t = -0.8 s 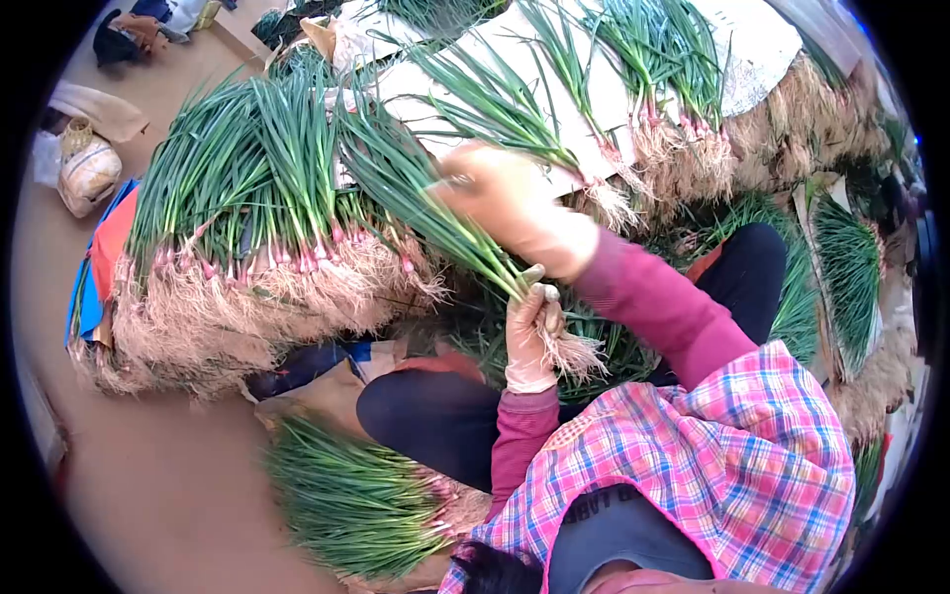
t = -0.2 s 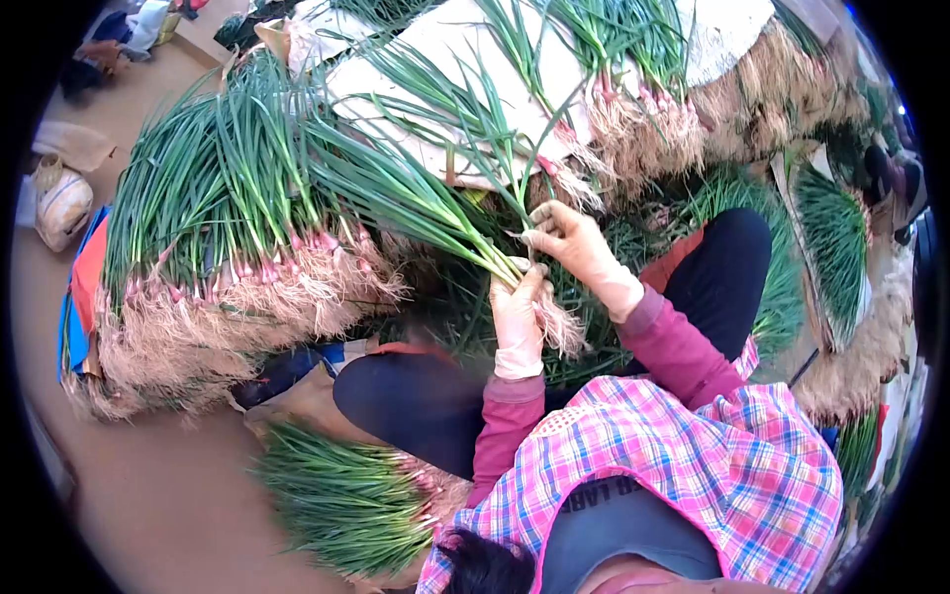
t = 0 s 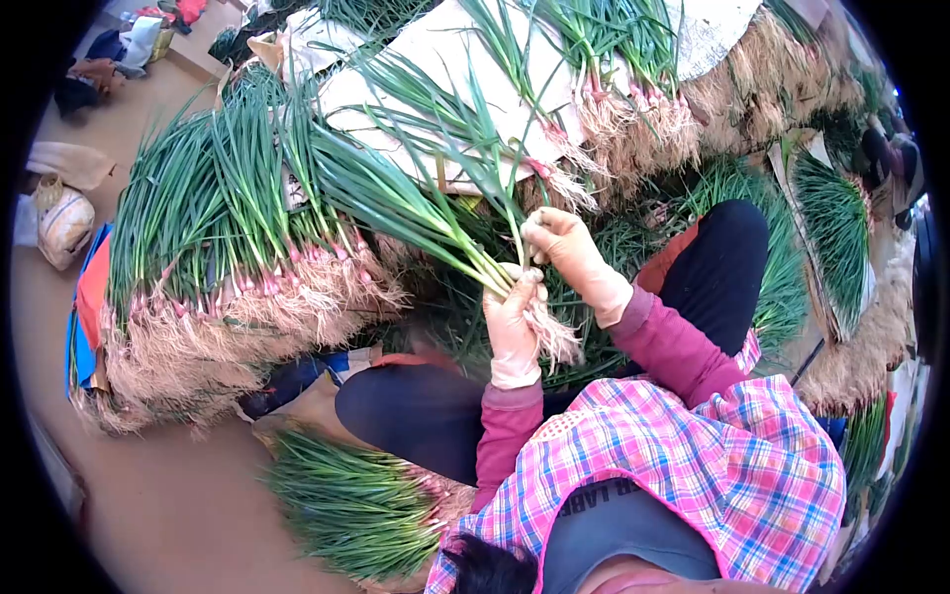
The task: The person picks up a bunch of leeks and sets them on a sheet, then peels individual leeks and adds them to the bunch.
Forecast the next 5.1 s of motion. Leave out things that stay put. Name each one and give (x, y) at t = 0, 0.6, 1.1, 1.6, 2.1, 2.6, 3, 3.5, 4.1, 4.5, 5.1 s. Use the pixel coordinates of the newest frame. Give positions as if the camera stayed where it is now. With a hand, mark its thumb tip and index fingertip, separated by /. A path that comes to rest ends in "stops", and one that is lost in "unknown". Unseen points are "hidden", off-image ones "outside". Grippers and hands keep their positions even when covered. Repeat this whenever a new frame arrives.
bunch of leeks: (438, 230) (415, 240) (438, 245) (421, 246) (396, 263) (411, 254) (433, 260) (430, 244) (450, 231) (361, 218) (436, 203)
thick leafy leek: (457, 119) (462, 125) (466, 185) (464, 188) (426, 202) (438, 198) hidden hidden hidden hidden hidden
thin leek with red stem: hidden hidden hidden hidden (470, 205) (470, 205) (470, 205) (474, 187) (509, 162) (386, 133) hidden
single green leek: (520, 77) (520, 77) (520, 77) (520, 77) (520, 77) (520, 77) (520, 77) (520, 77) (520, 77) (520, 77) (475, 155)
left hand: (530, 271)/(522, 269) (492, 273)/(477, 244) (515, 269)/(507, 261) (478, 285)/(481, 267) (452, 299)/(454, 270) (480, 287)/(482, 267) (491, 279)/(494, 268) (499, 271)/(494, 268) (535, 270)/(527, 264) (435, 244)/(422, 204) (522, 224)/(515, 215)
right hand: (521, 225)/(524, 231) (537, 170)/(552, 162) (490, 224)/(493, 230) (494, 229)/(471, 208) (589, 248)/(596, 241) (492, 235)/(504, 232) (319, 221)/(329, 219) (501, 259)/(495, 258) (523, 206)/(517, 208) (538, 200)/(541, 196) (505, 181)/(504, 182)

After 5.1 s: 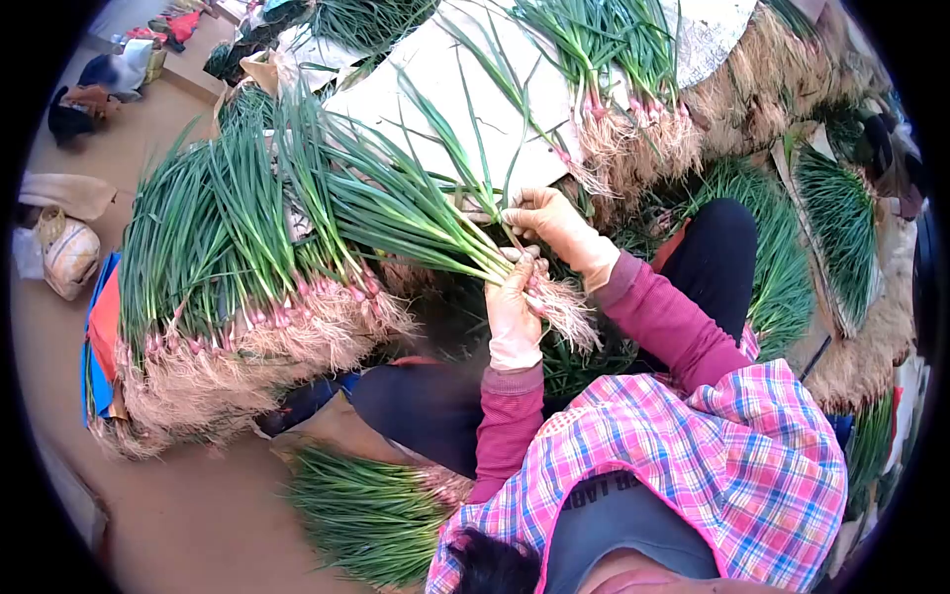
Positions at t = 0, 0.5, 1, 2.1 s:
bunch of leeks: (438, 238) (425, 247) (409, 248) (423, 240)
single green leek: (475, 181) (475, 179) (422, 180) hidden
slender green leek: (520, 107) (520, 107) (514, 102) (480, 168)
left hand: (524, 255)/(517, 246) (495, 271)/(504, 251) (485, 269)/(490, 242) (494, 281)/(497, 237)
right hand: (505, 212)/(505, 212) (487, 209)/(472, 214) (544, 153)/(554, 148) (595, 88)/(605, 95)

